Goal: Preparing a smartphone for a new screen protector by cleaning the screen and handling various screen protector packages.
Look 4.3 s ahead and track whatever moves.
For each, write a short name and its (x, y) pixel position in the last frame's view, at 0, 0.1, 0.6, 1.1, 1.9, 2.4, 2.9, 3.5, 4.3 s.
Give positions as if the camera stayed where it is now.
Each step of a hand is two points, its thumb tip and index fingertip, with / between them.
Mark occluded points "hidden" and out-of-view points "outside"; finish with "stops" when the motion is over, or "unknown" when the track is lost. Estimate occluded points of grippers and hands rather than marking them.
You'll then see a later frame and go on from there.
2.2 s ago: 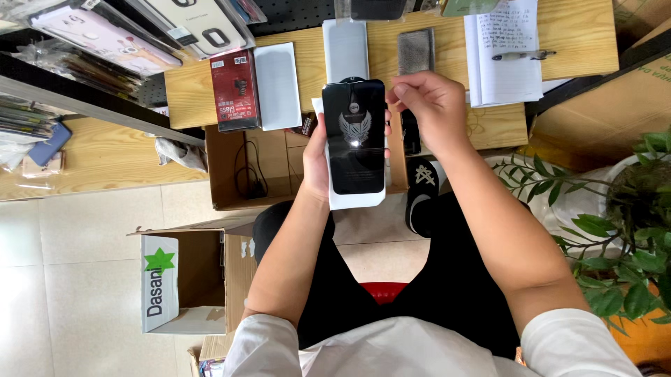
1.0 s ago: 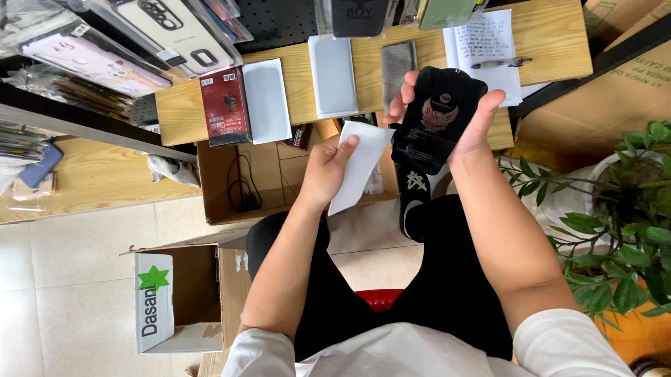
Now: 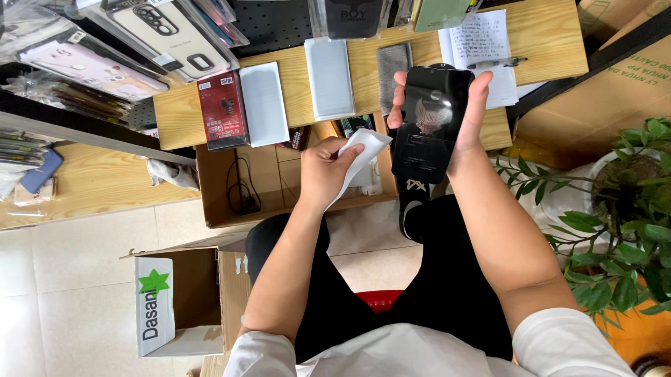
black glass screen protector with wing logo: (431, 124) (433, 125) (442, 109) (423, 122) (380, 127) (370, 125) hidden hidden hidden
white protector sleeve: (359, 162) (358, 162) (364, 190) (373, 197) (378, 184) (370, 178) (363, 173) (338, 142) (350, 117)
left hand: (358, 146)/(351, 159) (359, 146)/(350, 161) (377, 169)/(376, 170) (389, 177)/(392, 178) (376, 157)/(379, 156) (368, 149)/(370, 150) (360, 144)/(360, 148) (312, 121)/(319, 123) (339, 124)/(317, 119)
right hand: (490, 79)/(397, 80) (490, 77)/(398, 81) (509, 59)/(424, 48) (476, 71)/(400, 61) (410, 121)/(360, 101) (391, 136)/(364, 107) (376, 137)/(356, 133) (354, 166)/(358, 162) (363, 117)/(390, 92)

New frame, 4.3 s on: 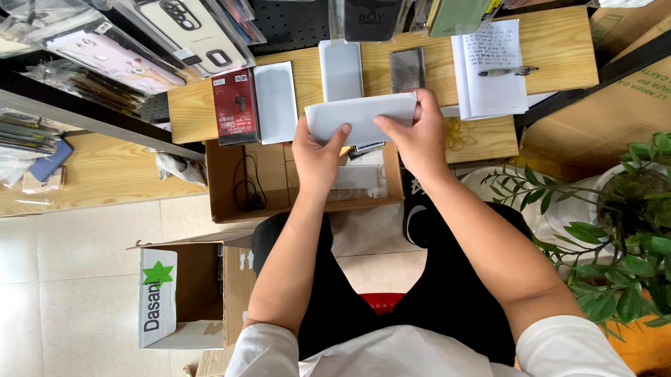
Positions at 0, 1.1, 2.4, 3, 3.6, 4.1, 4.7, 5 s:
white protector sleeve: (362, 118) (359, 112) (357, 111) (357, 118) (360, 114) (358, 113) (334, 99) (329, 84)
left hand: (351, 126)/(329, 120) (329, 118)/(324, 118) (343, 120)/(328, 112) (358, 127)/(319, 125) (336, 116)/(327, 115) (332, 117)/(324, 116) (306, 118)/(299, 109) (296, 122)/(294, 114)
right hand: (375, 120)/(403, 96) (389, 113)/(412, 75) (387, 110)/(400, 89) (363, 125)/(402, 100) (392, 111)/(400, 101) (392, 109)/(399, 106) (347, 122)/(337, 111) (345, 121)/(333, 102)

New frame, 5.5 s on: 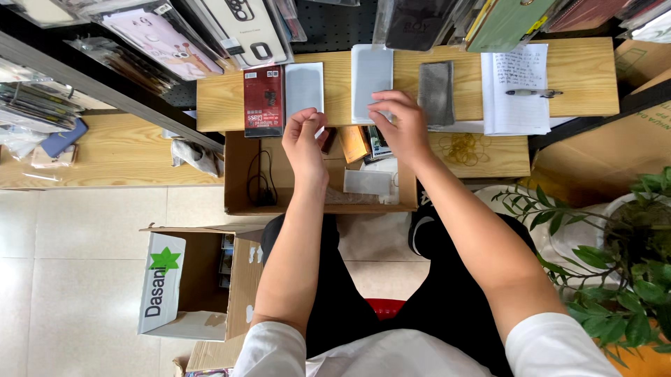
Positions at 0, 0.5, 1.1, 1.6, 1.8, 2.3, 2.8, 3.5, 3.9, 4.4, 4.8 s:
white protector sleeve: (304, 94) (304, 94) (306, 105) (375, 120) (412, 126) (386, 154) (376, 155) (363, 160) (371, 164) (381, 160) (371, 160)
black glass screen protector with wing logo: hidden hidden hidden hidden hidden hidden hidden hidden hidden (364, 102) (351, 98)
left hand: (316, 118)/(315, 112) (307, 132)/(297, 133) (307, 133)/(310, 144) (376, 163)/(373, 165) (400, 170)/(396, 171) (355, 155)/(379, 142) (349, 146)/(377, 139) (330, 152)/(378, 134) (341, 156)/(394, 148) (351, 149)/(408, 148) (334, 147)/(396, 146)
right hand: (371, 113)/(368, 108) (404, 151)/(407, 148) (398, 149)/(400, 151) (407, 148)/(407, 148) (405, 158)/(403, 160) (391, 185)/(392, 189) (414, 179)/(421, 175) (404, 180)/(413, 180) (374, 197)/(378, 205) (380, 191)/(383, 195) (376, 209)/(381, 214)

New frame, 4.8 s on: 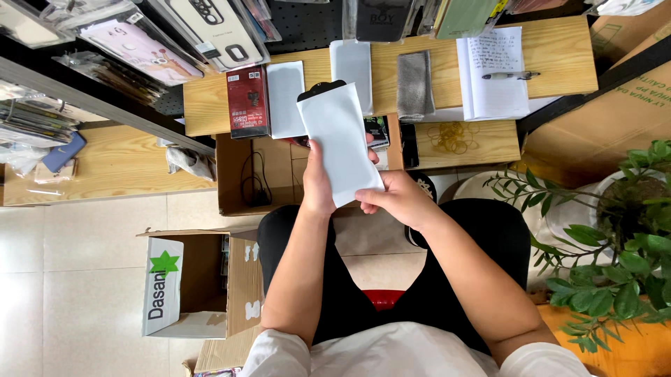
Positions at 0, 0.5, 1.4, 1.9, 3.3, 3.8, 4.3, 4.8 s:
white protector sleeve: (341, 146) (391, 181) (421, 215) (412, 216) (384, 239) (354, 153) (340, 153) (307, 141)
black glass screen protector with wing logo: (321, 89) (405, 128) (462, 151) (470, 146) (397, 180) (381, 183) (371, 179) (341, 159)
left hand: (306, 137)/(368, 132) (378, 165)/(411, 169) (403, 192)/(443, 222) (401, 182)/(445, 210) (370, 163)/(420, 174) (355, 154)/(403, 156) (344, 160)/(377, 156) (305, 142)/(355, 129)
right hand: (355, 196)/(361, 200) (434, 137)/(434, 113) (500, 126)/(455, 110) (539, 92)/(488, 82) (450, 124)/(409, 118) (423, 152)/(405, 118) (391, 180)/(386, 125) (350, 219)/(332, 181)

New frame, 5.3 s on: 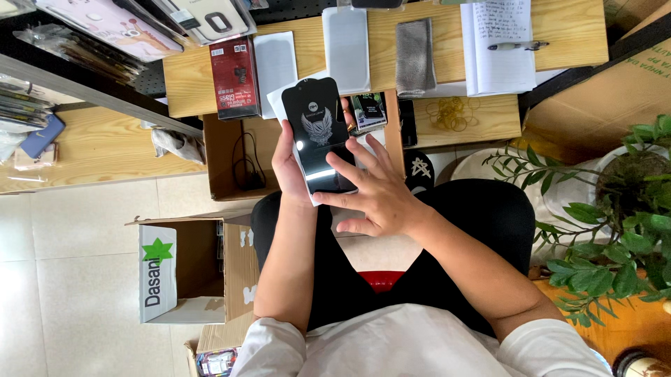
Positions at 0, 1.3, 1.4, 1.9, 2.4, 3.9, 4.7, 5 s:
white protector sleeve: (281, 111) (312, 119) (319, 121) (355, 140) (354, 136) (300, 116) (263, 108) (260, 109)
black glass screen protector with wing logo: (321, 136) (345, 147) (351, 151) (373, 170) (374, 167) (339, 144) (306, 133) (304, 133)
left hand: (288, 120)/(335, 98) (307, 121)/(361, 114) (316, 120)/(371, 119) (361, 139)/(387, 135) (359, 143)/(379, 135) (304, 120)/(352, 112) (268, 113)/(294, 86) (267, 116)/(291, 87)
right hand: (335, 231)/(313, 199) (342, 223)/(317, 189) (345, 211)/(323, 177) (379, 173)/(362, 127) (376, 165)/(370, 113) (377, 177)/(360, 135) (373, 188)/(346, 164) (371, 192)/(347, 168)

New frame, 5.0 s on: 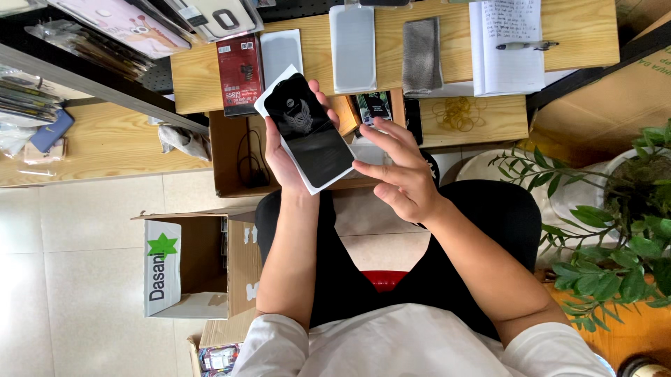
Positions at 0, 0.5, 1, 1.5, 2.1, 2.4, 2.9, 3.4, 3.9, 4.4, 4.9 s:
white protector sleeve: (265, 107) (266, 107) (297, 107) (302, 107) (328, 161) (335, 157) (369, 171) (375, 153) (374, 146) (358, 137) (358, 138)
black glass screen protector with wing logo: (308, 131) (311, 130) (339, 136) (340, 138) (338, 137) (342, 132) (386, 169) (392, 162) (395, 162) (418, 152) (415, 150)
left hand: (272, 114)/(297, 84) (268, 109)/(283, 81) (298, 109)/(322, 84) (295, 110)/(341, 87) (310, 112)/(315, 81) (323, 114)/(320, 82) (366, 148)/(375, 103) (402, 175)/(375, 102) (400, 176)/(367, 105) (377, 145)/(353, 103) (382, 141)/(360, 103)
right hand: (375, 191)/(351, 166) (371, 197)/(352, 165) (361, 225)/(341, 194) (374, 225)/(351, 194) (365, 237)/(345, 202) (366, 228)/(343, 196) (399, 185)/(369, 147) (411, 163)/(386, 122) (406, 158)/(391, 109) (468, 119)/(400, 94) (459, 108)/(398, 94)

